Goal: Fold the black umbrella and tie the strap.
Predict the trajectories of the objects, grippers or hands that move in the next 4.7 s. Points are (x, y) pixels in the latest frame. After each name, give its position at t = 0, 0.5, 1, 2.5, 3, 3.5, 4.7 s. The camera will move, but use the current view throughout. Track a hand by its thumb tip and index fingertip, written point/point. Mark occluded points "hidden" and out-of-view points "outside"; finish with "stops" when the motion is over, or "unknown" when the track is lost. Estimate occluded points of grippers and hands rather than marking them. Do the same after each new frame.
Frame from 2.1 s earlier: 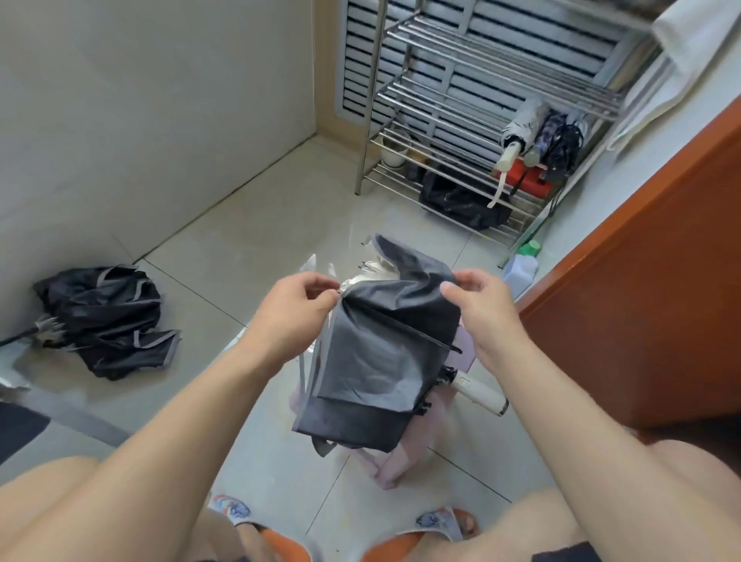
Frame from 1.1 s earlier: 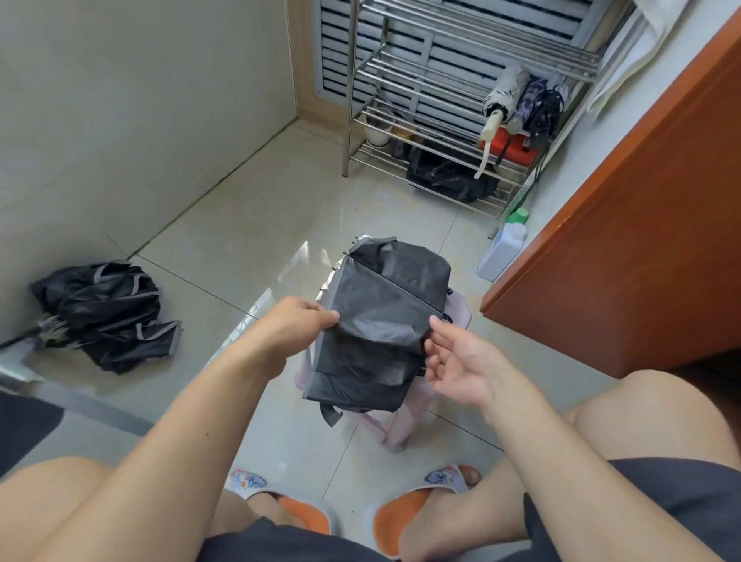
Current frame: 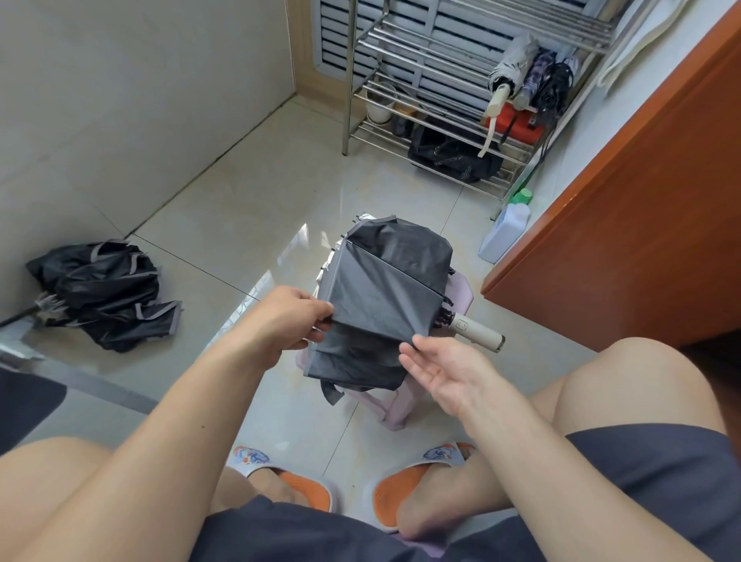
left hand: (330, 307)/(332, 319) (320, 338)/(323, 347) (322, 268)/(322, 266) (337, 293)/(340, 301) (336, 286)/(341, 297) (337, 281)/(342, 288) (321, 334)/(315, 326)
right hand: (407, 347)/(410, 343) (445, 241)/(451, 246) (431, 295)/(431, 286) (411, 313)/(408, 324) (438, 287)/(415, 294) (429, 323)/(433, 304) (444, 316)/(450, 307)

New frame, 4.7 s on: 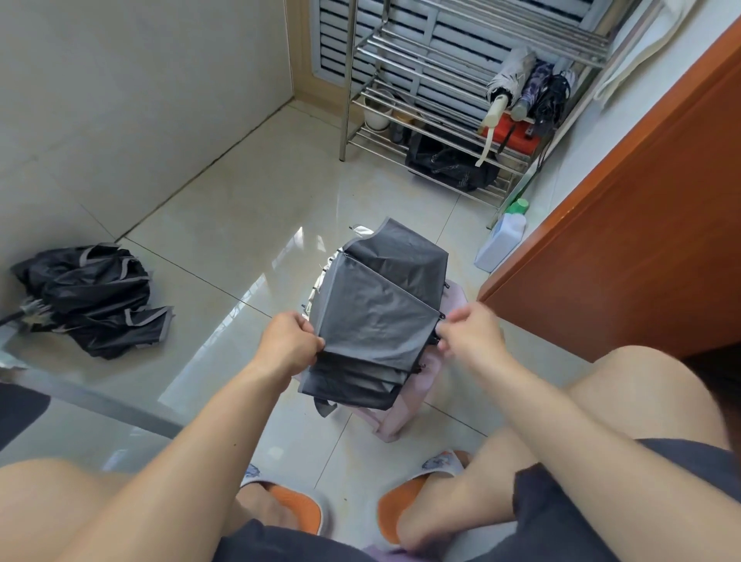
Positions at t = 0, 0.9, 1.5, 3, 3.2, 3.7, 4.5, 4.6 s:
black folding umbrella with white handle: (376, 313) (378, 311) (381, 317) (378, 316) (376, 317) (366, 332) (384, 340) (382, 339)
left hand: (316, 346)/(310, 338) (350, 292)/(340, 291) (332, 307)/(332, 313) (328, 325)/(327, 335) (327, 320)/(326, 333) (325, 287)/(327, 266) (383, 299)/(370, 302) (387, 286)/(384, 295)
right hand: (441, 328)/(447, 319) (389, 358)/(388, 354) (432, 326)/(439, 338) (436, 280)/(440, 273) (416, 269)/(419, 264) (400, 341)/(395, 338) (430, 344)/(434, 333) (428, 342)/(433, 333)

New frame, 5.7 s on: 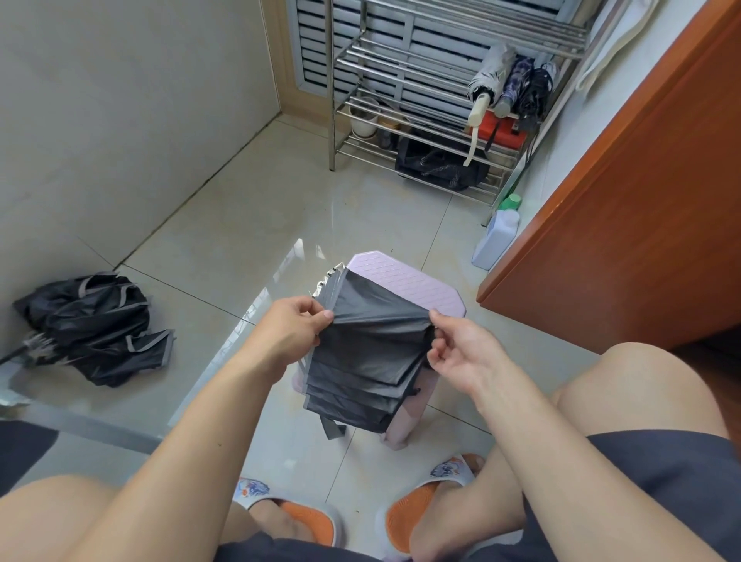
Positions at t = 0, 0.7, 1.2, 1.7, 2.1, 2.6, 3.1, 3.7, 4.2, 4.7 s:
black folding umbrella with white handle: (368, 345) (364, 348) (366, 351) (373, 353) (371, 346) (387, 239) (380, 305) (380, 316) (380, 312) (374, 314)
left hand: (333, 310)/(326, 324) (335, 299)/(333, 317) (318, 326)/(314, 316) (339, 337)/(343, 334) (363, 372)/(365, 356) (384, 292)/(376, 252) (372, 374)/(368, 344) (353, 337)/(357, 325) (332, 287)/(346, 282) (323, 285)/(336, 282)
right hand: (425, 316)/(434, 320) (406, 336)/(407, 343) (409, 359)/(414, 354) (403, 367)/(415, 363) (449, 395)/(462, 382) (489, 292)/(505, 286) (470, 349)/(481, 341) (419, 288)/(424, 281) (410, 275)/(416, 266) (407, 266)/(412, 265)

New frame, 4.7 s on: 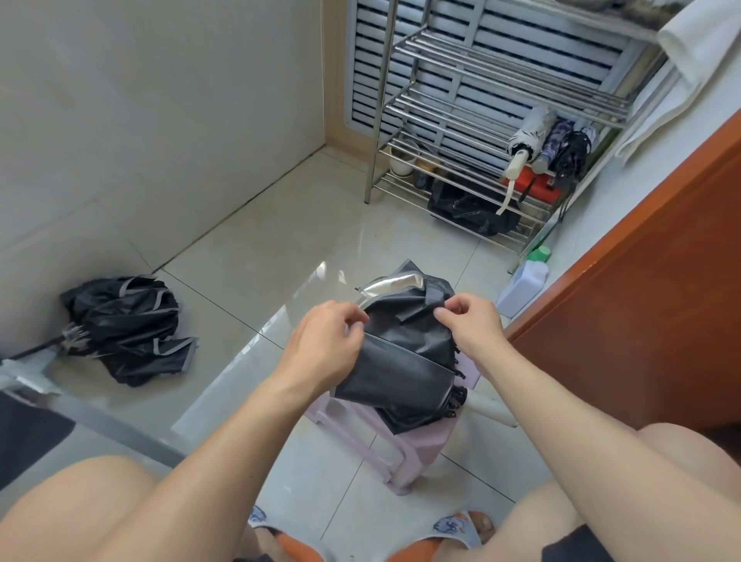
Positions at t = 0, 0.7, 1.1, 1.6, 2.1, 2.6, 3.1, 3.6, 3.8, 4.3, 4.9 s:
black folding umbrella with white handle: (399, 353) (406, 356) (405, 357) (405, 357) (407, 356) (400, 350) (421, 328) (398, 382) (398, 384) (429, 260) (398, 362)
left hand: (355, 319)/(367, 318) (389, 337)/(386, 349) (375, 339)/(380, 317) (365, 339)/(385, 337) (368, 341)/(386, 337) (364, 313)/(377, 308) (365, 283)/(375, 289) (361, 399)/(367, 381) (364, 411)/(367, 377) (395, 218)/(395, 256) (353, 366)/(336, 365)
right hand: (436, 309)/(441, 309) (448, 381)/(455, 389) (456, 358)/(457, 362) (442, 343)/(453, 340) (463, 384)/(465, 368) (481, 402)/(488, 397) (505, 371)/(527, 381) (472, 424)/(474, 415) (481, 425)/(475, 403) (550, 299)/(544, 294) (505, 404)/(484, 387)

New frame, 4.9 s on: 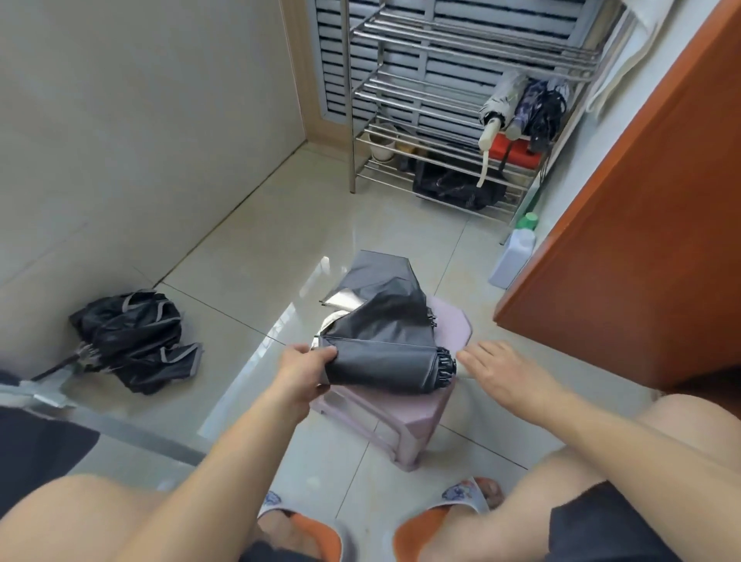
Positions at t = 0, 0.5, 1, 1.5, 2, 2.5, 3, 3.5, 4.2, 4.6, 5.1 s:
left hand: (336, 351)/(322, 352) (333, 357)/(329, 322) (372, 285)/(373, 292) (342, 244)/(341, 240) (338, 274)/(347, 274) (345, 302)/(347, 299) (341, 304)/(352, 300) (332, 307)/(341, 308) (328, 408)/(340, 412) (332, 355)/(341, 361) (348, 306)/(337, 278)
right hand: (488, 370)/(466, 356) (401, 300)/(407, 306) (420, 317)/(426, 320) (423, 316)/(429, 322) (430, 297)/(423, 297) (417, 319)/(415, 298) (422, 319)/(422, 312) (436, 321)/(437, 304) (418, 412)/(401, 374) (391, 370)/(389, 332) (406, 296)/(403, 305)

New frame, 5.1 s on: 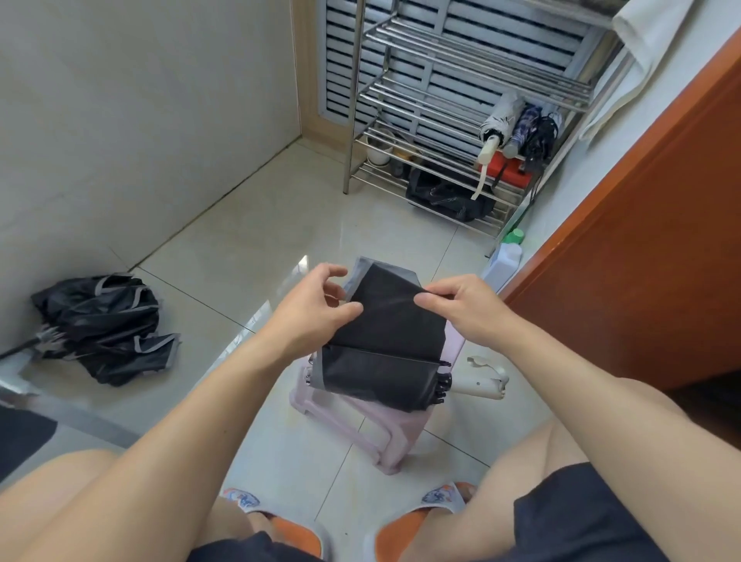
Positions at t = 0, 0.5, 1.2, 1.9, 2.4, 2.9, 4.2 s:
left hand: (361, 302)/(350, 272) (339, 283)/(345, 288) (336, 349)/(343, 354) (336, 414)/(361, 389) (352, 413)/(367, 387) (338, 335)/(333, 352) (336, 333)/(336, 346)
right hand: (416, 296)/(413, 304) (422, 341)/(411, 317) (440, 348)/(425, 351) (415, 395)/(412, 394) (412, 280)/(414, 282) (408, 393)/(405, 385) (417, 405)/(406, 379)

